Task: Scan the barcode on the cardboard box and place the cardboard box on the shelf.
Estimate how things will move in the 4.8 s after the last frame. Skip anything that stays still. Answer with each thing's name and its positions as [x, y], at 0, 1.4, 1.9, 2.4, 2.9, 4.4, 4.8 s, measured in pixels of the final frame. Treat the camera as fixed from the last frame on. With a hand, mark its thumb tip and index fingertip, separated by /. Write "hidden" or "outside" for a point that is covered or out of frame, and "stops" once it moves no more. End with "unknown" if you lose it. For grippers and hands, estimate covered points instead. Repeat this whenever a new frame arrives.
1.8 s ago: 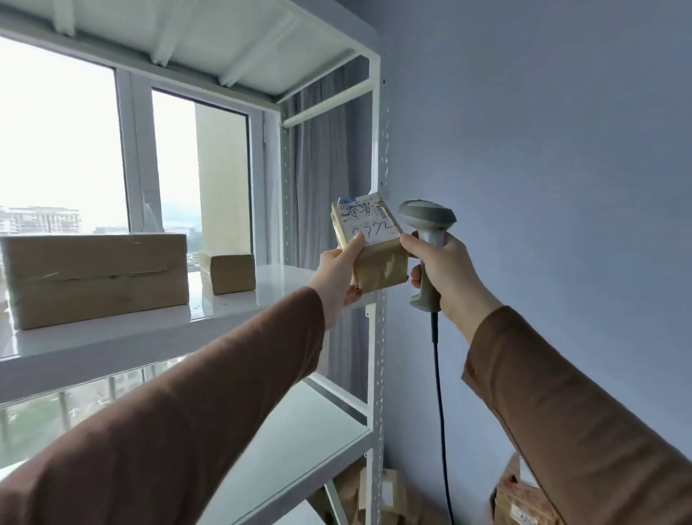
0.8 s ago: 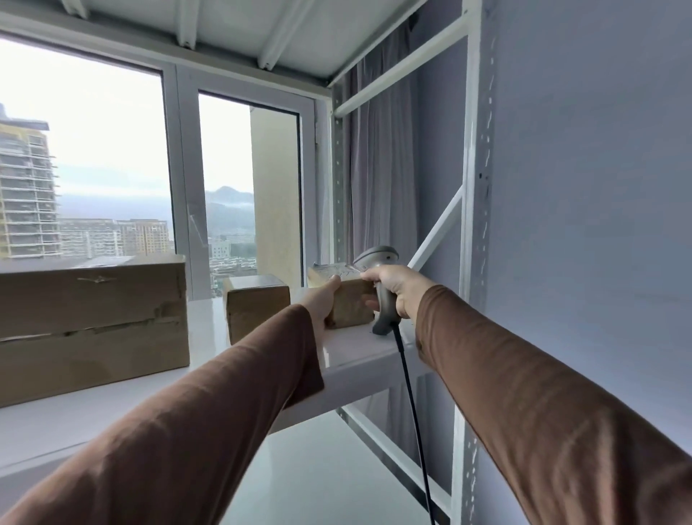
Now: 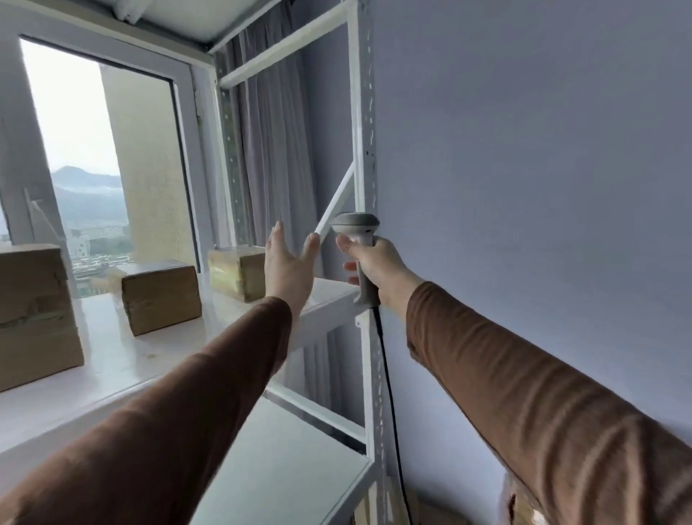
gray corded barcode scanner: [361, 249] hidden hidden outside hidden hidden hidden
left hand: [314, 231]/[279, 220] outside outside outside outside unknown

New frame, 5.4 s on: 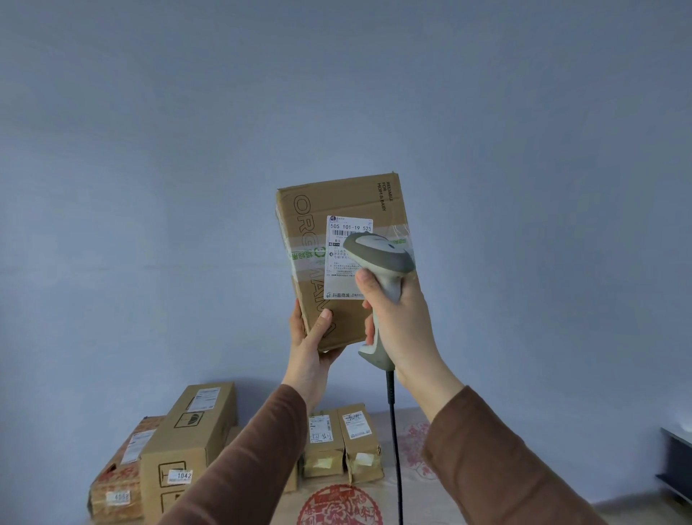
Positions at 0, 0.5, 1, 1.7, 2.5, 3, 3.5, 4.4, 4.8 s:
gray corded barcode scanner: [384, 287] [372, 290] [377, 292] [272, 335] hidden hidden hidden hidden hidden
large box with green-printed tape: [344, 261] [334, 264] [326, 263] [145, 291] hidden hidden hidden hidden hidden
left hand: [333, 312]/[317, 296] [322, 316]/[306, 298] [313, 314]/[295, 297] [123, 367]/[104, 360] unknown
right hand: [362, 267]/[370, 273] [349, 269]/[358, 273] [359, 274]/[360, 282] [252, 323]/[250, 319] unknown

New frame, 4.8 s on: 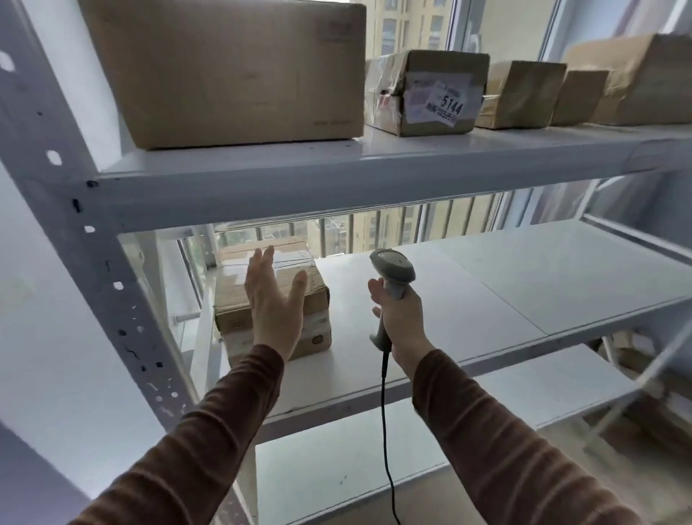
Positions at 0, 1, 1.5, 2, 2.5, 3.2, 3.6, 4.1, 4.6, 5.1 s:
gray corded barcode scanner: [393, 290] outside hidden hidden hidden outside hidden hidden hidden hidden
left hand: [300, 272]/[270, 247] outside outside outside outside outside outside unknown
right hand: [371, 283]/[374, 286] outside unknown

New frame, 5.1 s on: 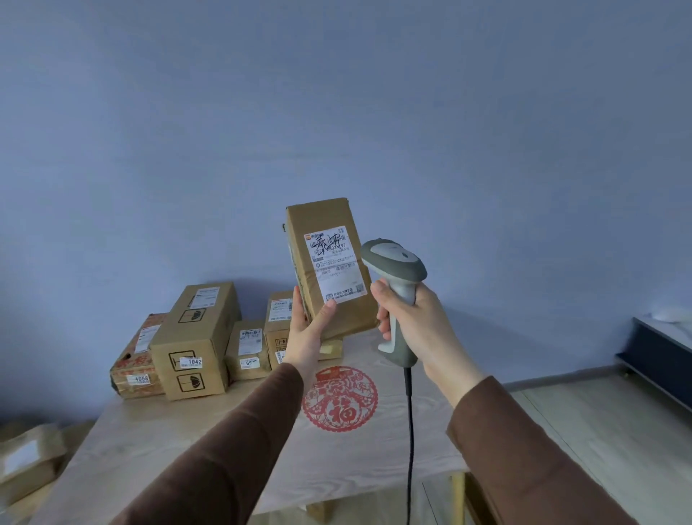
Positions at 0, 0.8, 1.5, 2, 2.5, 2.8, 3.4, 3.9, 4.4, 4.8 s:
gray corded barcode scanner: [398, 290] [462, 270] [469, 265] [301, 341] outside hidden hidden hidden hidden hidden
narrow box with scribbled label: [332, 268] [384, 250] [357, 246] [171, 322] hidden hidden hidden hidden hidden hidden
left hand: [338, 299]/[304, 282] [413, 286]/[359, 261] [381, 285]/[331, 264] [175, 373]/[128, 366] unknown
right hand: [376, 281]/[376, 295] [443, 253]/[438, 263] [449, 255]/[445, 261] [266, 337]/[265, 330] unknown

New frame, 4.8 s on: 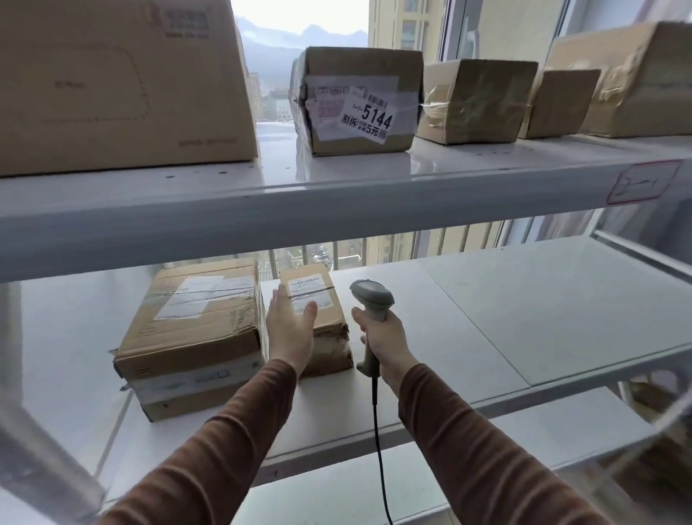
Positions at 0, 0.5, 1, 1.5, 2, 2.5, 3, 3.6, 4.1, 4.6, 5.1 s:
gray corded barcode scanner: [373, 316] [599, 349] outside hidden hidden hidden hidden hidden hidden hidden hidden
left hand: [311, 301]/[281, 283] [521, 318]/[498, 295] outside unknown
right hand: [353, 309]/[358, 311] [567, 335]/[576, 336] outside unknown

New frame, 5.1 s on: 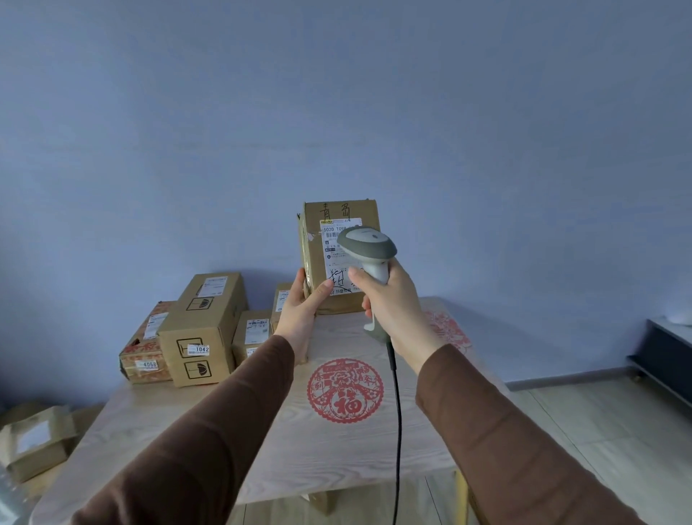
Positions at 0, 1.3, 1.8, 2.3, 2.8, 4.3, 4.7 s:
gray corded barcode scanner: [372, 270] [331, 270] [173, 345] outside hidden hidden hidden
flat box with handwritten Chinese characters: [341, 257] [276, 255] [51, 346] outside hidden hidden hidden
left hand: [335, 280]/[323, 263] [269, 282]/[257, 266] [23, 396]/[10, 387] unknown
right hand: [351, 266]/[360, 264] [306, 264]/[313, 269] [136, 348]/[147, 345] outside unknown

